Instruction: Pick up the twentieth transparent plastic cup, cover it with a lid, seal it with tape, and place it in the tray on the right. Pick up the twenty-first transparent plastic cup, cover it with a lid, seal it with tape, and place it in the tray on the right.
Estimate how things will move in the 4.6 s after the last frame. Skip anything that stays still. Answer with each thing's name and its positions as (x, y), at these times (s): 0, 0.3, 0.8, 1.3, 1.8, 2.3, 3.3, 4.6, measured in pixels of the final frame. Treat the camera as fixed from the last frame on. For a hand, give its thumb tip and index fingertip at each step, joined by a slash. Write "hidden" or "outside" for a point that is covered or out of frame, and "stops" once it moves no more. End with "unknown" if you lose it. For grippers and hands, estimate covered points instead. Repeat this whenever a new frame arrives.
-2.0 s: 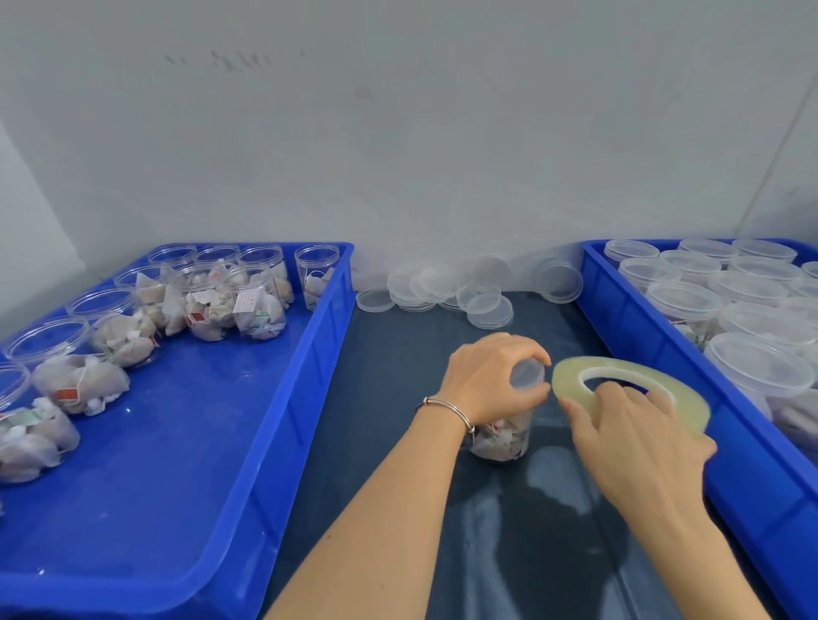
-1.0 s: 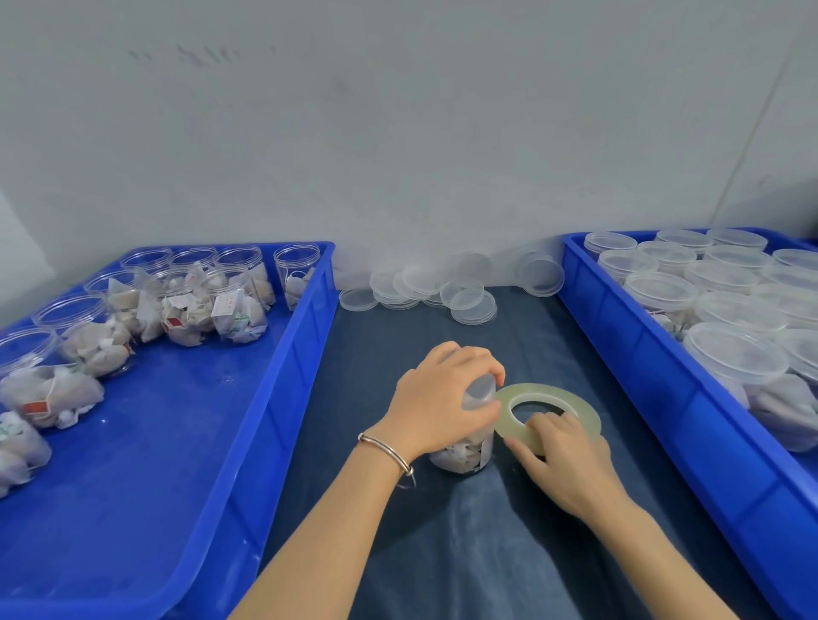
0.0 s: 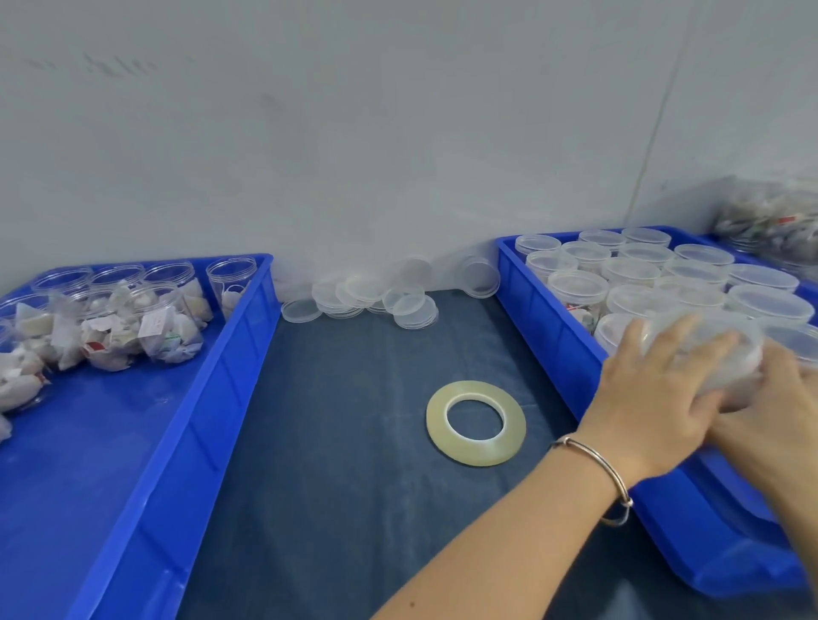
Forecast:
lidded clear plastic cup of tea bags: (709, 364) (707, 390) (518, 353) stops
clear plastic cup of tea bags with red and green tags: outside outside outside outside outside outside (353, 412) (375, 423)
stack of translucent round lids: (415, 312) (415, 312) (415, 312) (415, 312) (415, 312) (415, 312) (415, 312) (390, 324)
right hand: (682, 411)/(725, 350) (686, 421)/(694, 369) (681, 436)/(692, 359) (439, 348)/(424, 308) (81, 453)/(64, 415) (65, 458)/(59, 426) (331, 470)/(348, 414) (400, 320)/(411, 303)

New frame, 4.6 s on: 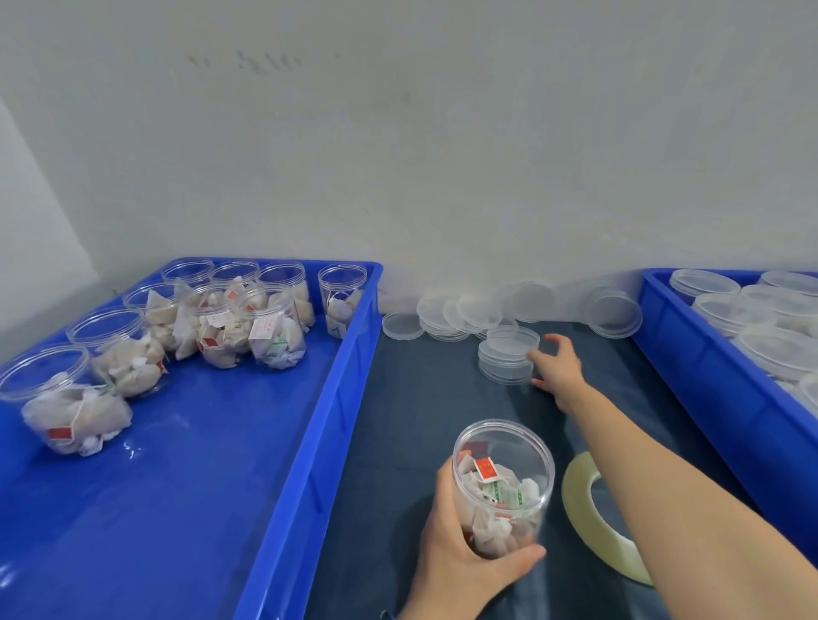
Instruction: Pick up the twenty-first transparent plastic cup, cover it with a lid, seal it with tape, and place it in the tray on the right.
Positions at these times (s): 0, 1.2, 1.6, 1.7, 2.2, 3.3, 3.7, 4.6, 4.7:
clear plastic cup of tea bags with red and green tags: (502, 490) (530, 520) (556, 550) (563, 558) (565, 520) (561, 520) (571, 527) (579, 535) (580, 541)
stack of translucent round lids: (507, 358) (504, 384) stops
translucent round plastic lid: (513, 339) (589, 466) (575, 519) (581, 522) (571, 464) (560, 475) (572, 469) (588, 486) (593, 499)
left hand: (549, 566)/(480, 454) (567, 602)/(513, 484) outside/(556, 488) (593, 583)/(563, 476) (580, 501)/(576, 469) (574, 519)/(577, 472) (583, 494)/(581, 462) (576, 511)/(557, 450) (604, 535)/(567, 461)
right hand: (521, 356)/(533, 336) (588, 424)/(556, 419) (526, 533)/(522, 470) (533, 532)/(531, 474) (517, 466)/(520, 403) (500, 477)/(522, 405) (502, 459)/(532, 402) (536, 488)/(524, 465) (561, 474)/(528, 438)

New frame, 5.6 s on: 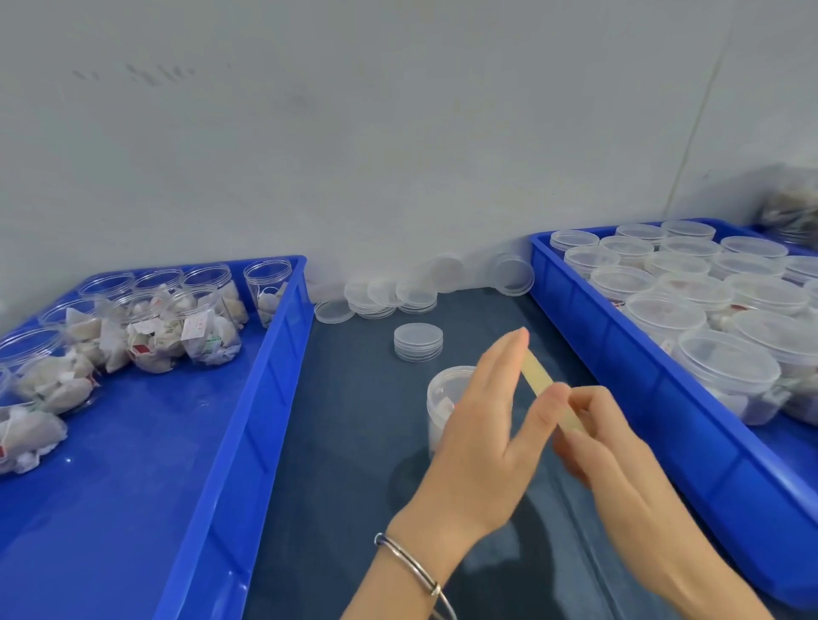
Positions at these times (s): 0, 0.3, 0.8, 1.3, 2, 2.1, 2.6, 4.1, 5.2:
roll of yellowish clear tape: (552, 396) (553, 397) (552, 416) (566, 413) (564, 409) (594, 379) (583, 427) (546, 417) (605, 417)
clear plastic cup of tea bags with red and green tags: (458, 419) (458, 419) (458, 419) (458, 419) (458, 419) (458, 419) (458, 419) (466, 433) (473, 433)
translucent round plastic lid: (460, 390) (460, 390) (460, 390) (460, 390) (460, 390) (460, 390) (460, 390) (466, 397) (476, 399)
left hand: (560, 384)/(527, 320) (538, 385)/(532, 338) (507, 383)/(504, 376) (482, 364)/(495, 384) (500, 384)/(500, 392) (482, 374)/(481, 384) (436, 447)/(436, 461) (429, 409)/(444, 379) (502, 448)/(467, 400)
right hand: (560, 428)/(547, 432) (555, 430)/(547, 425) (543, 470)/(542, 444) (551, 454)/(552, 438) (547, 434)/(547, 392) (558, 393)/(559, 326) (533, 432)/(512, 400) (535, 438)/(501, 390) (586, 453)/(642, 459)

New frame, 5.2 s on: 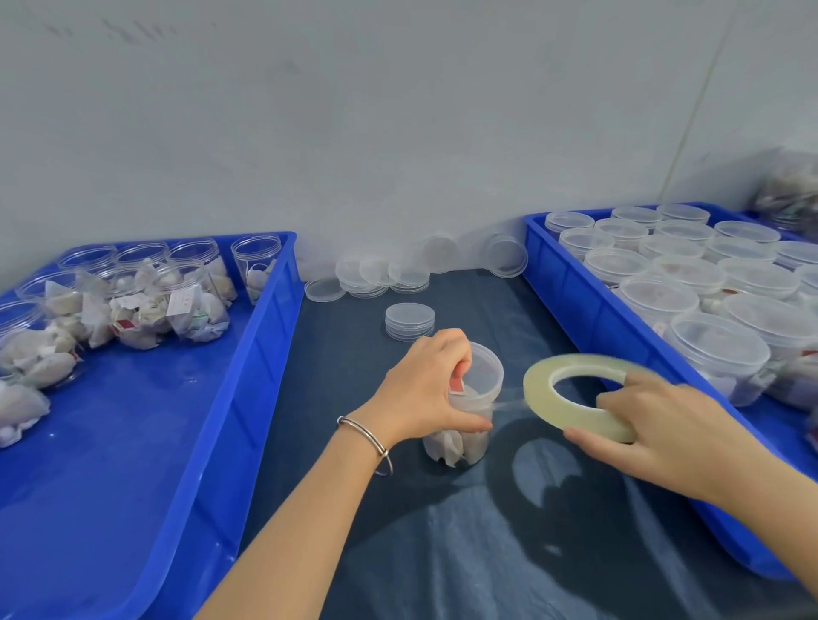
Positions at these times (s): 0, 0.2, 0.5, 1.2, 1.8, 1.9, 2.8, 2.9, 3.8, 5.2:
roll of yellowish clear tape: (593, 396) (603, 372) (573, 339) (518, 340) (578, 338) (563, 335) (493, 325) (487, 330) (482, 334) (524, 350)
clear plastic cup of tea bags with red and green tags: (461, 409) (462, 412) (458, 419) (448, 417) (427, 420) (429, 420) (416, 412) (412, 413) (403, 393) (421, 381)
translucent round plastic lid: (465, 372) (467, 375) (463, 383) (450, 370) (432, 382) (430, 379) (415, 371) (412, 372) (399, 362) (420, 343)
left hand: (491, 426)/(457, 378) (486, 434)/(455, 380) (465, 443)/(447, 385) (512, 401)/(483, 364) (463, 413)/(475, 376) (457, 414)/(475, 377) (413, 436)/(431, 355) (401, 433)/(434, 356) (443, 369)/(433, 342) (453, 350)/(454, 345)
right hand: (573, 431)/(628, 437) (571, 407)/(627, 415) (532, 368)/(586, 374) (504, 361)/(543, 362) (576, 364)/(605, 358) (552, 362)/(588, 357) (473, 363)/(508, 353) (463, 361)/(500, 354) (454, 355)/(490, 359) (473, 353)/(504, 380)

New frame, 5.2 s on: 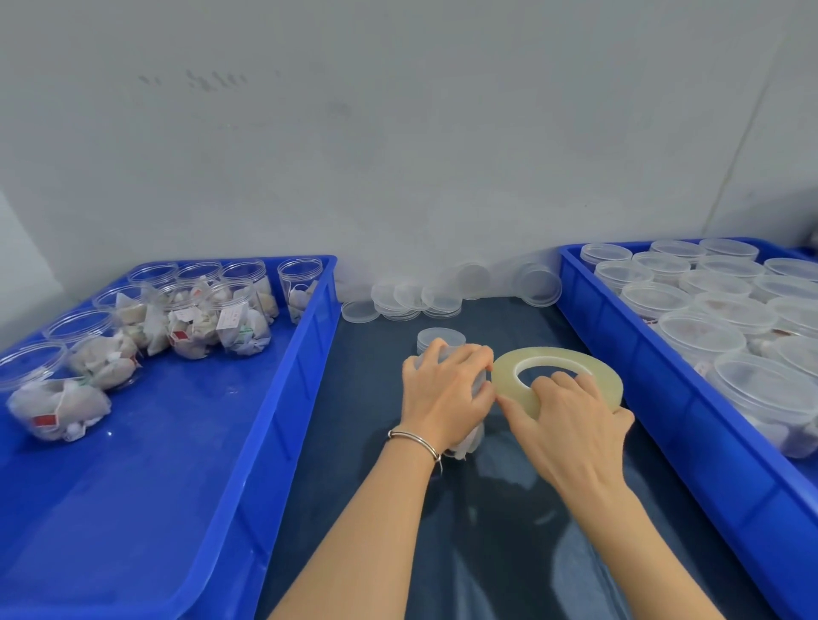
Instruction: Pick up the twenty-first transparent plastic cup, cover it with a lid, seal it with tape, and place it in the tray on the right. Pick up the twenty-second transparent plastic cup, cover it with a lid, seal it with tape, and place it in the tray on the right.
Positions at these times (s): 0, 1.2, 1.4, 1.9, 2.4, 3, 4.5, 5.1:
roll of yellowish clear tape: (556, 381) (526, 420) stops
clear plastic cup of tea bags with red and green tags: (454, 407) (464, 392) (642, 357) outside outside hidden hidden hidden
clear plastic cup of tea bags with a red tag: (47, 395) (47, 395) (47, 395) (47, 395) (47, 395) (47, 395) (77, 399) (414, 416)
translucent round plastic lid: (454, 369) (463, 376) (633, 335) outside outside hidden hidden hidden
left hand: (484, 377)/(486, 373) (508, 386)/(506, 353) (694, 367)/(675, 285) unknown
right hand: (505, 381)/(535, 410) (462, 419)/(489, 336) (617, 375)/(687, 295) (800, 490)/outside (767, 437)/outside (219, 392)/(200, 343) (175, 415)/(172, 369) (478, 370)/(471, 352)

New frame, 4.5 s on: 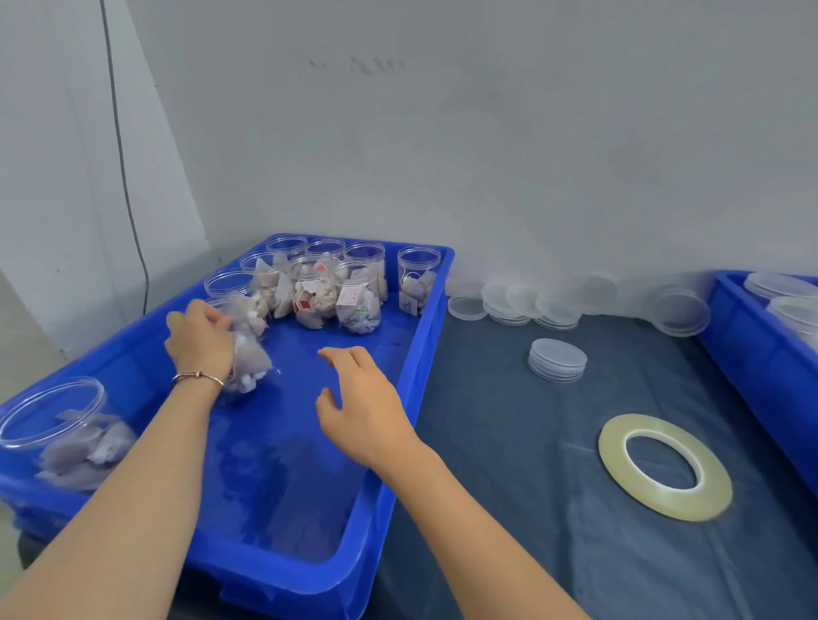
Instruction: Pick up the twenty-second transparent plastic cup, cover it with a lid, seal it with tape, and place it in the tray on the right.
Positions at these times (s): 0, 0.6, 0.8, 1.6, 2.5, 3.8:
clear plastic cup of tea bags with a red tag: (233, 349) (557, 438) (581, 453) (575, 435) (571, 440) (572, 464)
stack of translucent round lids: (557, 360) (557, 360) (557, 360) (554, 372) (584, 373) (584, 373)
translucent round plastic lid: (559, 353) (559, 353) (559, 353) (560, 364) (609, 350) (584, 421)
left hand: (220, 316)/(216, 321) (569, 443)/(570, 451) (611, 474)/(591, 457) (613, 469)/(583, 406) (611, 477)/(566, 400) (627, 498)/(612, 437)
right hand: (322, 383)/(321, 339) (615, 398)/(608, 375) (604, 391)/(601, 360) (537, 403)/(536, 353) (580, 351)/(585, 320) (532, 435)/(550, 402)

